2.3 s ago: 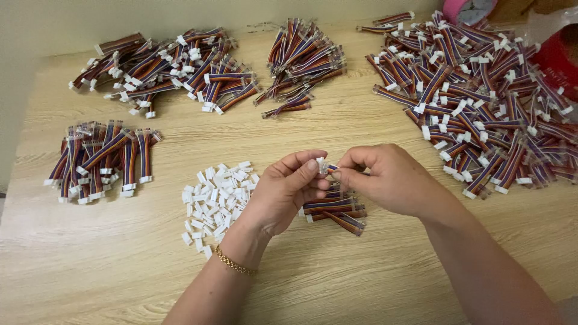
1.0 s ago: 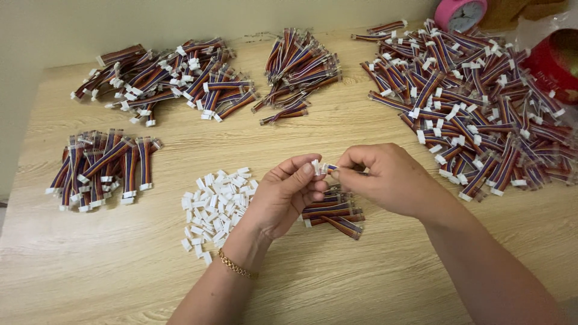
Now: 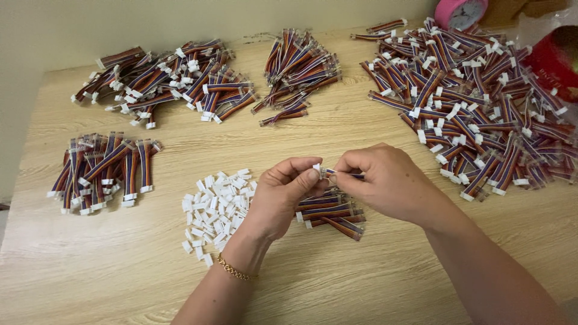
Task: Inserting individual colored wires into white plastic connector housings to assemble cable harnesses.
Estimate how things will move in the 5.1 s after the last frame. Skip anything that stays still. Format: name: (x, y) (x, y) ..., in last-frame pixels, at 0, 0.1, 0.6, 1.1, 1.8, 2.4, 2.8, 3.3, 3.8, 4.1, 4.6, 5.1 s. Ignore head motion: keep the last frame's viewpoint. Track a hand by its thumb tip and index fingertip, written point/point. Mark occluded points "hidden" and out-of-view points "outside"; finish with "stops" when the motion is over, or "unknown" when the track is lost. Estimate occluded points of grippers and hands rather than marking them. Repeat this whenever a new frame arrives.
left hand: (315, 171)/(319, 160) (314, 171)/(317, 159) (314, 170)/(317, 157) (313, 173)/(315, 161) (313, 167)/(321, 166) (313, 168)/(320, 165) (316, 170)/(321, 165) (316, 171)/(321, 166) (315, 170)/(322, 167) (319, 174)/(325, 169) (319, 176)/(324, 169) (319, 184)/(326, 179)
right hand: (338, 177)/(345, 189) (337, 178)/(344, 189) (336, 173)/(339, 190) (342, 176)/(340, 185) (341, 173)/(337, 186) (337, 173)/(336, 179) (338, 177)/(335, 183) stops

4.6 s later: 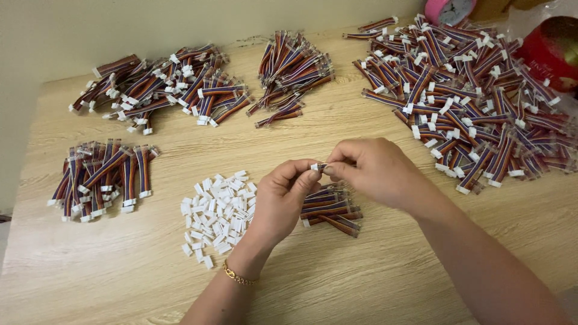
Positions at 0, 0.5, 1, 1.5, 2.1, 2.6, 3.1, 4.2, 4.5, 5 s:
white plastic connector housing: (314, 167) (316, 174) (312, 176) (309, 171) (307, 172) (256, 146) (206, 146) (273, 180) (290, 188) (290, 188)
multicolored ribbon cable: (324, 168) (325, 174) (321, 177) (318, 173) (316, 173) (295, 149) (235, 136) (308, 183) stops
left hand: (315, 173)/(320, 167) (315, 181)/(322, 176) (316, 182)/(321, 177) (304, 175)/(311, 171) (309, 178)/(315, 172) (255, 149)/(259, 143) (203, 149)/(208, 147) (286, 196)/(285, 182) (277, 181)/(274, 168) (276, 173)/(276, 162)
right hand: (339, 166)/(334, 176) (339, 175)/(335, 180) (333, 173)/(339, 186) (329, 175)/(330, 192) (326, 172)/(333, 185) (337, 155)/(330, 140) (349, 216)/(347, 206) (344, 204)/(349, 169) (348, 185)/(348, 166) (289, 134)/(302, 117)

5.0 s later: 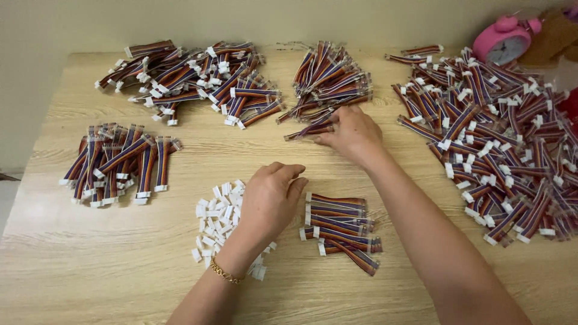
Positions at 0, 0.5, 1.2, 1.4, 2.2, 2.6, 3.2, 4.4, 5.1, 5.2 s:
multicolored ribbon cable: (315, 126) (313, 142) (348, 137) (333, 161) (328, 200) (334, 201) (347, 194) (353, 197) (365, 205) (366, 207)
multicolored ribbon cable: (310, 133) (306, 145) (311, 182) stops
left hand: (303, 182)/(304, 171) (301, 179)/(304, 168) (322, 172)/(317, 158) (338, 175)/(332, 157) (355, 169)/(353, 186) (361, 173)/(363, 185) (300, 153)/(309, 159) (302, 153)/(315, 147) (348, 164)/(351, 158) (354, 167)/(354, 164)
right hand: (317, 140)/(333, 124) (337, 159)/(347, 146) (361, 133)/(351, 141) (361, 162)/(353, 155) (361, 179)/(358, 173) (363, 179)/(365, 165) (371, 172)/(371, 164) (373, 174)/(374, 166) (350, 180)/(343, 182) (353, 181)/(345, 189)

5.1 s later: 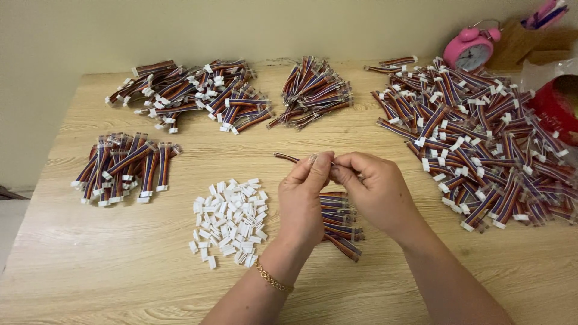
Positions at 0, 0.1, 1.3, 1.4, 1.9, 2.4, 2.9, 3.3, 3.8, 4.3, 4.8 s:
multicolored ribbon cable: (332, 163) (333, 165) (330, 166) (331, 167) (330, 167) (330, 168) (330, 169) (331, 166) (338, 172) (328, 174) (329, 175)
left hand: (328, 155)/(331, 153) (334, 159)/(334, 158) (327, 162)/(329, 161) (328, 163)/(330, 161) (328, 168)/(331, 164) (328, 165)/(330, 157) (326, 171)/(330, 164) (320, 165)/(327, 163) (334, 164)/(339, 164) (326, 176)/(331, 170) (325, 174)/(329, 169)
right hand: (331, 169)/(324, 171) (333, 171)/(328, 179) (333, 169)/(327, 173) (331, 172)/(325, 175) (333, 173)/(328, 180) (331, 173)/(325, 179) (331, 174)/(325, 180) (334, 173)/(328, 178) (342, 177)/(337, 182) (333, 181)/(328, 189) (330, 182)/(325, 186)

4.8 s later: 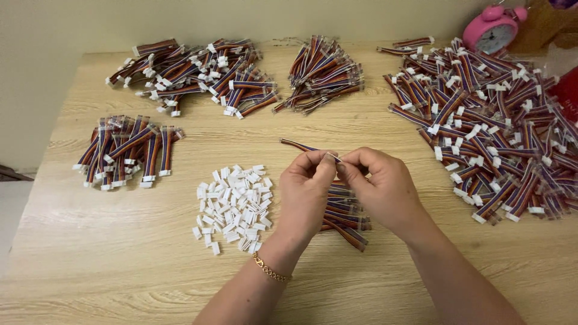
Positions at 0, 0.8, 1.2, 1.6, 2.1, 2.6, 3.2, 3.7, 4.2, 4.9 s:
multicolored ribbon cable: (339, 160) (334, 161) (332, 158) (331, 162) (332, 161) (332, 173) (336, 153) (335, 147) (332, 143) (324, 160)
left hand: (335, 158)/(340, 154) (327, 155)/(330, 165) (322, 159)/(327, 152) (324, 161)/(327, 158) (323, 151)/(328, 161) (323, 162)/(326, 169) (271, 167)/(264, 166) (273, 183)/(274, 177) (295, 163)/(296, 150) (300, 155)/(309, 145)
right hand: (339, 167)/(334, 171) (341, 169)/(335, 169) (334, 166)/(328, 166) (328, 168)/(326, 172) (337, 171)/(332, 174) (338, 182)/(335, 186) (332, 159)/(333, 166) (337, 153)/(339, 158) (336, 154)/(334, 161) (334, 166)/(334, 175)

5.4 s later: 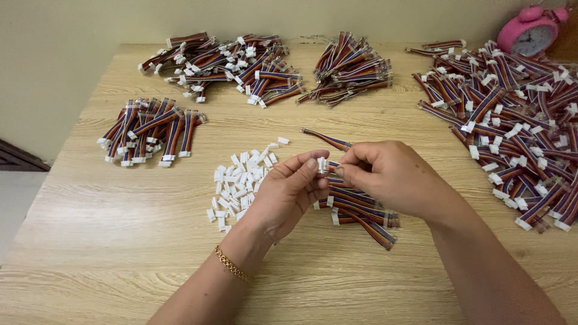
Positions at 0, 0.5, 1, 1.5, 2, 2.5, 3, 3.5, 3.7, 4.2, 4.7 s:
white plastic connector housing: (322, 165) (322, 166) (322, 166) (321, 166) (322, 166) (324, 165) (325, 164) (326, 164) (326, 165) (327, 167) (333, 171)
left hand: (311, 160)/(324, 152) (314, 161)/(323, 154) (314, 162)/(324, 153) (309, 160)/(323, 153) (313, 164)/(324, 153) (315, 164)/(324, 159) (317, 164)/(325, 160) (319, 163)/(327, 160) (319, 165)/(329, 161) (322, 168)/(330, 162) (327, 172)/(335, 168)

